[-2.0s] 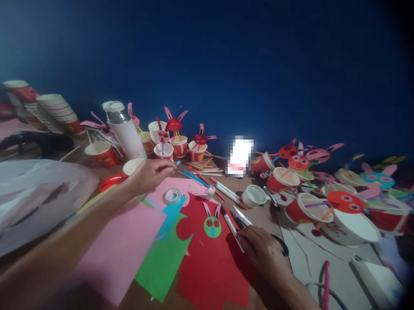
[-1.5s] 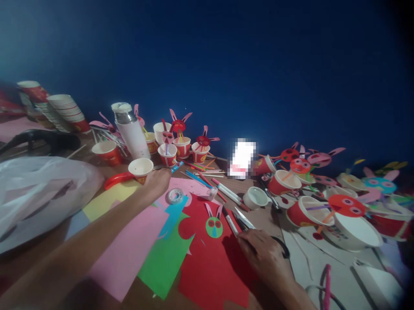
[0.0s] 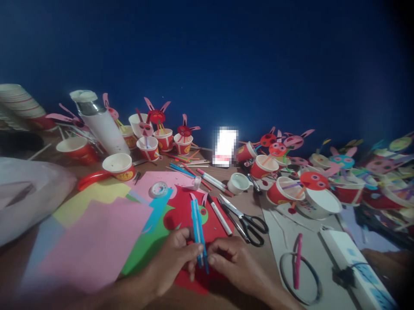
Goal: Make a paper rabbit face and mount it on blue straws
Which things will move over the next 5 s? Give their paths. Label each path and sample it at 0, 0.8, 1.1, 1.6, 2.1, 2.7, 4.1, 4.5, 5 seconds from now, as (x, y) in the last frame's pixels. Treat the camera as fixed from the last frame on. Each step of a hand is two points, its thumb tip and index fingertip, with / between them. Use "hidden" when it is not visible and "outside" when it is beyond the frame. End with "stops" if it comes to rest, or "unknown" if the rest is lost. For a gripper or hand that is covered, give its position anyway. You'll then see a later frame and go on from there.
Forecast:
bunch of blue and white straws: (199, 234) (195, 244) (195, 246) (192, 249) (185, 243) (182, 243) (179, 237) (190, 247) (198, 273)
left hand: (207, 244)/(202, 246) (193, 219)/(185, 239) (193, 220)/(191, 234) (193, 221)/(188, 234) (186, 214)/(183, 220) (186, 213)/(185, 221) (188, 218)/(189, 216) (199, 230)/(195, 231) (164, 195)/(164, 180)
right hand: (207, 257)/(210, 267) (202, 272)/(202, 279) (201, 273)/(200, 279) (199, 277)/(200, 284) (209, 236)/(204, 242) (209, 212)/(211, 213) (206, 210)/(210, 212) (196, 220)/(196, 225) (201, 241)/(200, 246)

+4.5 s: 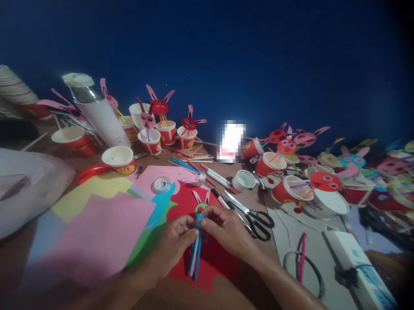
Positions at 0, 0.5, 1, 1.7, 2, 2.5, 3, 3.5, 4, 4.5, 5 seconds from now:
bunch of blue and white straws: (196, 247) (203, 273) (201, 272) (189, 268) stops
roll of clear tape: (162, 184) (162, 185) (172, 185) (186, 202) (191, 209) (194, 211) (192, 213) (190, 214) (191, 215) (191, 212) (193, 216)
left hand: (205, 229)/(200, 230) (167, 192)/(167, 176) (175, 192)/(176, 175) (184, 216)/(189, 190) (186, 222)/(194, 200) (188, 229)/(192, 192) (191, 222)/(194, 197) (189, 226)/(192, 197) (191, 227)/(194, 200) (190, 221)/(191, 198) (190, 228)/(194, 202)
right hand: (202, 219)/(201, 223) (205, 239)/(205, 244) (201, 239)/(200, 239) (201, 206)/(197, 204) (189, 222)/(191, 195) (191, 227)/(198, 192) (191, 229)/(193, 199) (199, 223)/(192, 209) (202, 221)/(195, 219) (200, 226)/(193, 222) (196, 224)/(197, 204)

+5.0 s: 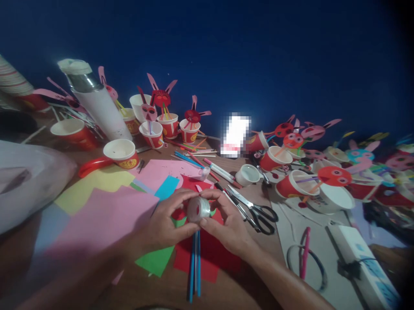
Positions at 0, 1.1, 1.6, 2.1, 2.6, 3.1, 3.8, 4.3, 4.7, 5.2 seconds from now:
roll of clear tape: (199, 210) (200, 211) (198, 210) (198, 214) (198, 220) (194, 222) (197, 219) (198, 218) (196, 217) (200, 217)
left hand: (195, 222)/(199, 196) (201, 221)/(203, 198) (193, 224)/(199, 193) (189, 228)/(200, 197) (191, 228)/(205, 212) (190, 224)/(205, 209) (192, 224)/(208, 210) (199, 219)/(202, 216) (189, 218)/(205, 207) (194, 219)/(204, 212)
right hand: (202, 218)/(203, 198) (210, 207)/(204, 199) (211, 219)/(203, 213) (213, 215)/(211, 199) (203, 219)/(197, 209) (200, 223)/(193, 214) (201, 219)/(196, 213) (200, 219)/(197, 214) (197, 221)/(197, 208) (199, 219)/(199, 218)

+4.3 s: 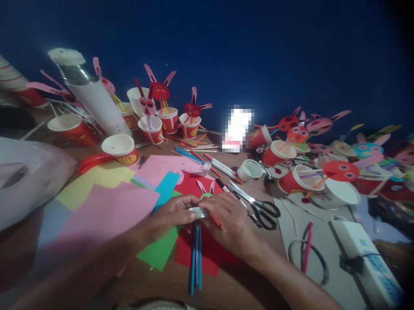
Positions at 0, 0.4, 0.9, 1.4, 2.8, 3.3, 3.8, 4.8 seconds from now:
left hand: (199, 215)/(203, 211) (189, 214)/(205, 203) (194, 215)/(204, 207) (200, 217)/(206, 211) (195, 212)/(206, 207) (200, 213)/(207, 209) (194, 211)/(207, 204) (191, 210)/(205, 200)

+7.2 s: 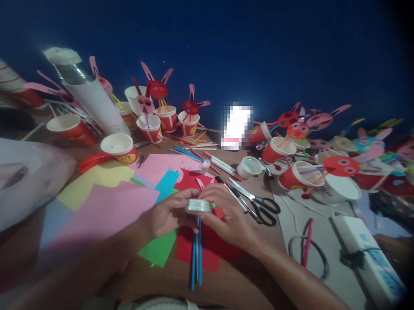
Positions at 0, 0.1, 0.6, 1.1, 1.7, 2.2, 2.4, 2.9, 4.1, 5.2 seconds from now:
roll of clear tape: (199, 207) (199, 207) (198, 214) (197, 214) (197, 211) (197, 213) (197, 213) (196, 223) (200, 216) (201, 217)
left hand: (188, 203)/(203, 197) (189, 207)/(204, 198) (198, 216)/(204, 209) (190, 218)/(207, 201) (188, 216)/(205, 198) (197, 215)/(204, 206) (199, 212)/(205, 212) (193, 226)/(210, 212) (199, 220)/(206, 218) (201, 213)/(206, 218)
right hand: (200, 211)/(199, 208) (201, 211)/(199, 209) (196, 217)/(198, 215) (199, 216)/(198, 217) (197, 214)/(198, 212) (198, 213)/(200, 213) (201, 212)/(201, 213) (202, 220)/(198, 223) (198, 216)/(201, 215) (198, 217)/(202, 216)

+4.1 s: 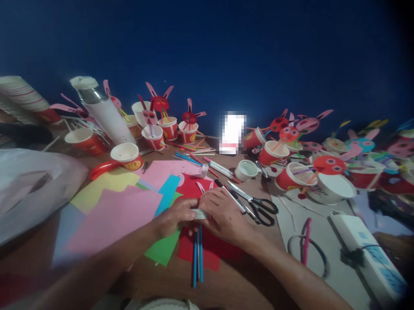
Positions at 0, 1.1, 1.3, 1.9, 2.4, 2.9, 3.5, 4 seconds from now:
roll of clear tape: (199, 214) (201, 216) (200, 210) (196, 219) (193, 226) stops
left hand: (198, 217)/(205, 217) (200, 211)/(205, 217) (195, 207)/(204, 212) (190, 221)/(202, 220) (193, 231)/(202, 224) (192, 231)/(198, 225) (186, 233)/(203, 224) (189, 230)/(201, 226)
right hand: (197, 215)/(201, 214) (198, 216)/(202, 215) (195, 213)/(199, 212) (194, 222)/(197, 222) (194, 225)/(195, 226) (194, 223)/(196, 225) (192, 229)/(196, 225) (193, 229)/(198, 226)

